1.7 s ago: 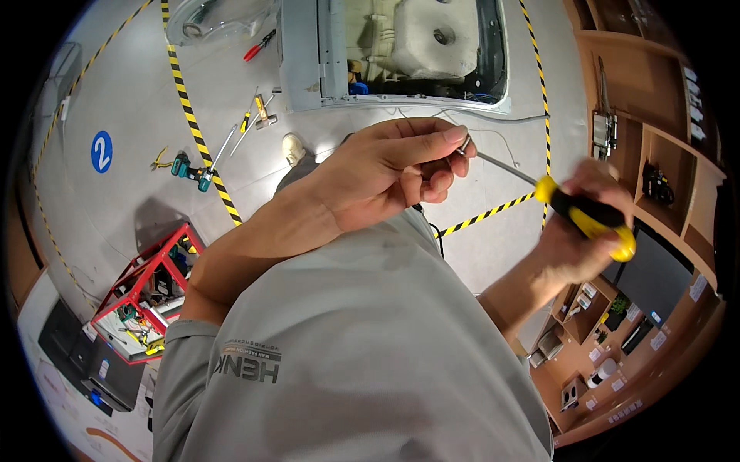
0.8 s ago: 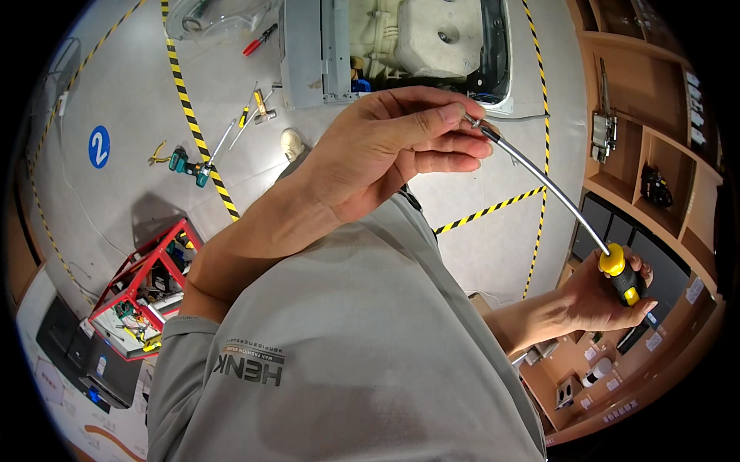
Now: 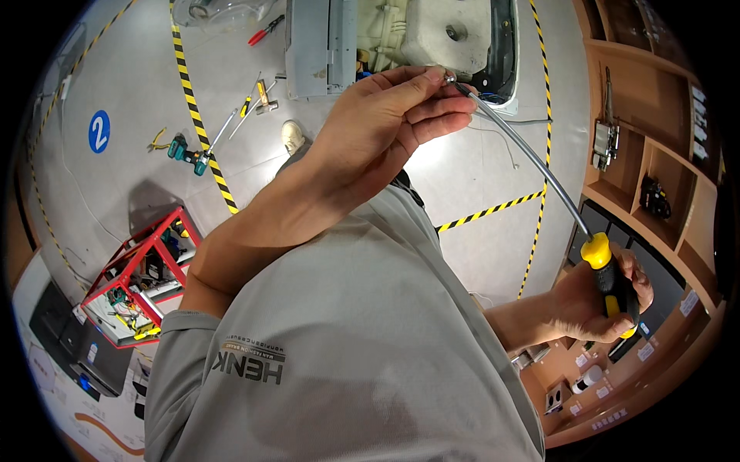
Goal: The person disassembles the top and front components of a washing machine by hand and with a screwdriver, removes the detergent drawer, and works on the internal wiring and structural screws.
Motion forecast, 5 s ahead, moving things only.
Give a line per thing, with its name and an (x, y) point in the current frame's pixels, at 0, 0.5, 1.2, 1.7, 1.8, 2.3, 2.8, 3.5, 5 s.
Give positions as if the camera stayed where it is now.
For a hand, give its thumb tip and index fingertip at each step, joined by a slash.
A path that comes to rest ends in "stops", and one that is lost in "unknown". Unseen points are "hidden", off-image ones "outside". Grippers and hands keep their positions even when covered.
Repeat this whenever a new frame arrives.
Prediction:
yellow and black screwdriver: (604, 268) (601, 264) (440, 139) (424, 112) (422, 111) (415, 103) (370, 75) hidden hidden
small silver screw: (447, 79) (444, 78) (354, 96) (339, 87) (337, 86) (339, 88) hidden hidden hidden
left hand: (430, 70)/(455, 79) (427, 72)/(448, 81) (349, 100)/(353, 97) (335, 95)/(338, 90) (334, 95)/(338, 90) (333, 97)/(337, 93) (335, 114)/(344, 107) (306, 127)/(314, 120) (360, 75)/(362, 47)
right hand: (621, 336)/(640, 288) (610, 322)/(638, 272) (438, 157)/(443, 126) (427, 129)/(422, 101) (426, 127)/(420, 99) (419, 118)/(409, 91) (370, 88)/(360, 61) (325, 55)/(348, 23) (333, 61)/(352, 35)

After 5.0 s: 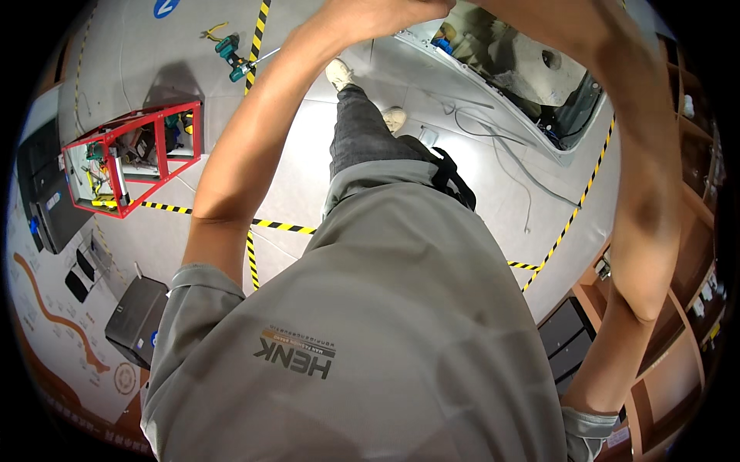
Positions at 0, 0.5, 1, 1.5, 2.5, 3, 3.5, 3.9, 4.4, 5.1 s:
yellow and black screwdriver: hidden (417, 0) outside outside hidden hidden outside (621, 35) (587, 128) (602, 173)
left hand: (453, 9)/outside (437, 11)/(460, 0) (434, 11)/outside (439, 12)/(443, 2) (417, 33)/(408, 11) (341, 73)/(337, 58) (345, 33)/(340, 32) outside outside outside
right hand: outside outside outside outside (414, 2)/outside (421, 4)/outside unknown

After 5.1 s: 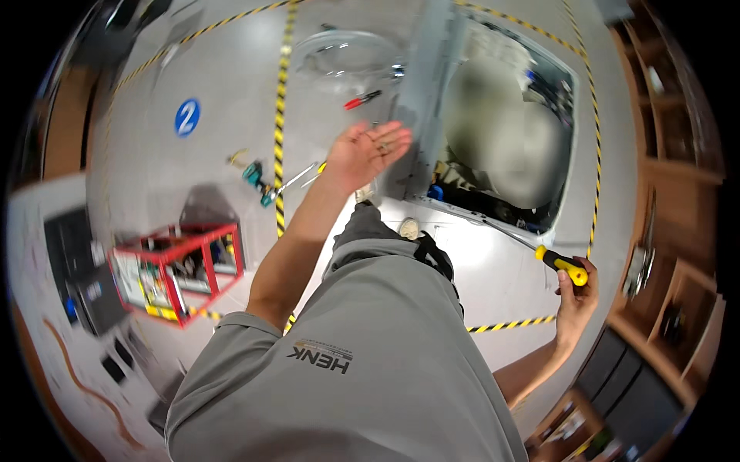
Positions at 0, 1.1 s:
yellow and black screwdriver: (554, 261) (416, 288)
left hand: (365, 124)/(394, 127) (241, 289)/(245, 288)
right hand: (562, 267)/(574, 254) (431, 295)/(441, 273)

